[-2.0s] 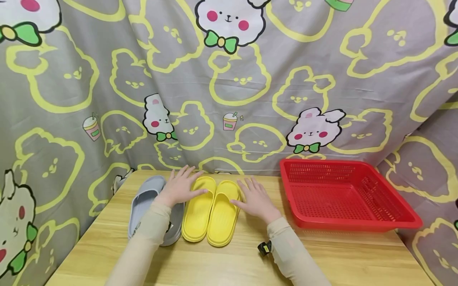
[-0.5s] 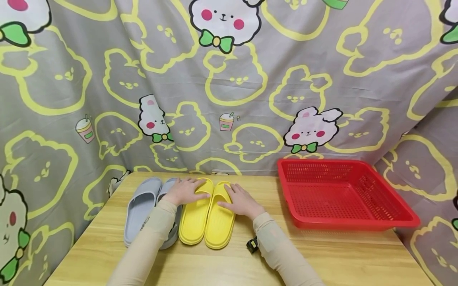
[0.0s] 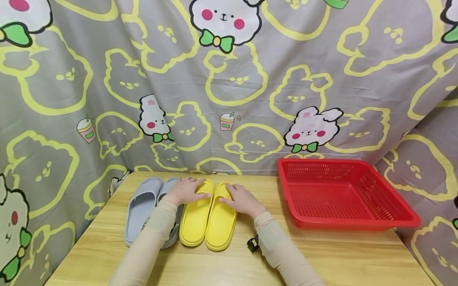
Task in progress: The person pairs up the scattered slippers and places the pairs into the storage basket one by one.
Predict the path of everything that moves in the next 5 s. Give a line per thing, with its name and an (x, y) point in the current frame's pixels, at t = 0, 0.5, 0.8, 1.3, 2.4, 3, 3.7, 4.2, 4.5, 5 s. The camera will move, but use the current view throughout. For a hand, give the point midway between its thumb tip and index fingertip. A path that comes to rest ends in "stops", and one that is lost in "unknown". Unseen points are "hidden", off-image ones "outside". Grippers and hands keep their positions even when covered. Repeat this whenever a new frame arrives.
yellow slipper: (196, 212) (196, 212) (195, 210) (195, 207) (195, 198) (194, 195) (193, 192) (196, 190) (198, 188) (201, 184)
yellow slipper: (221, 215) (222, 216) (223, 215) (225, 214) (234, 208) (241, 202) (243, 194) (247, 186) (248, 184) (248, 180)
left hand: (208, 188) (206, 189) (204, 187) (201, 186) (190, 177) stops
right hand: (222, 193) (223, 192) (224, 192) (227, 190) (236, 187) (246, 183) (252, 176) (257, 172) stops

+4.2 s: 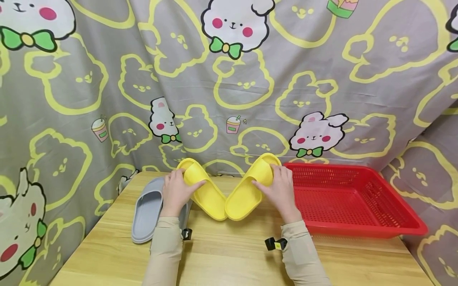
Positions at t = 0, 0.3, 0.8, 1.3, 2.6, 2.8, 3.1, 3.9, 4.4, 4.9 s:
yellow slipper: (202, 190) (204, 188) (207, 184) (208, 185) (214, 180) (215, 181) (216, 181) (216, 183) (213, 182) (206, 180)
yellow slipper: (252, 188) (253, 185) (252, 181) (252, 181) (257, 177) (257, 177) (256, 176) (253, 175) (249, 176) (242, 174)
left hand: (194, 177) (195, 177) (194, 176) (195, 176) (200, 178) (201, 178) (200, 175) (203, 174) (201, 174) (195, 172)
right hand: (262, 174) (264, 174) (266, 173) (264, 173) (269, 171) (269, 170) (268, 171) (263, 175) (259, 175) (251, 172)

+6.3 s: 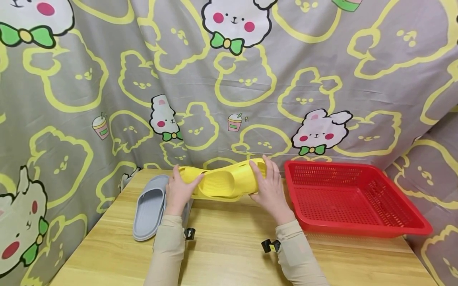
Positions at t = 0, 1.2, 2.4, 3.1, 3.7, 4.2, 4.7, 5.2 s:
yellow slipper: (199, 180) (200, 179) (204, 181) (207, 179) (209, 183) stops
left hand: (188, 169) (190, 170) (194, 172) (198, 171) (204, 183) stops
right hand: (251, 180) (246, 182) (242, 186) (247, 183) (251, 182) (252, 182) stops

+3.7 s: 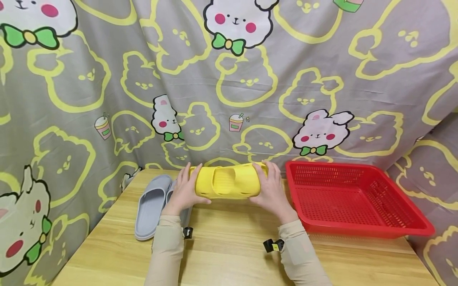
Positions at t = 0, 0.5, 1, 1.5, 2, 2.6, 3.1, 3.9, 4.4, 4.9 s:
yellow slipper: (238, 180) (239, 180) (241, 180) (243, 179) (242, 180) (242, 180) (243, 179) (244, 179) (247, 179) (247, 178)

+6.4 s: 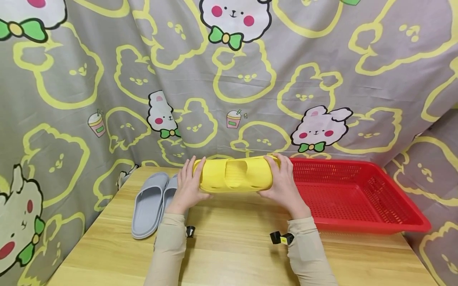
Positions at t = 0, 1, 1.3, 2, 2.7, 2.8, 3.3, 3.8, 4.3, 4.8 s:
yellow slipper: (219, 176) (234, 167) (242, 166) (261, 163) (278, 160) (281, 160) (295, 160) (306, 161) (311, 162) (318, 165)
yellow slipper: (250, 173) (267, 168) (275, 167) (296, 164) (314, 161) (317, 161) (332, 160) (343, 161) (347, 162) (353, 163)
left hand: (208, 179) (211, 167) (216, 168) (227, 171) (249, 175) (252, 176) (270, 183) unknown
right hand: (262, 176) (279, 172) (289, 171) (310, 168) (331, 165) (335, 164) (353, 164) (364, 165) (370, 165) (376, 165)

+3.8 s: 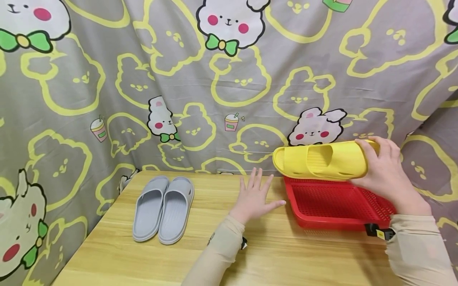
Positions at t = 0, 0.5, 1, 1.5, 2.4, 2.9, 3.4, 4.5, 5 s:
yellow slipper: (301, 160) (306, 162) (313, 164) (316, 170) (313, 178) (312, 182) (311, 182) (313, 185) (313, 186)
yellow slipper: (337, 160) (341, 160) (347, 162) (348, 165) (339, 170) (336, 172) (335, 172) (339, 174) (339, 175)
right hand: (357, 163) (363, 163) (368, 163) (369, 166) (358, 170) (354, 171) (354, 170) (357, 172) unknown

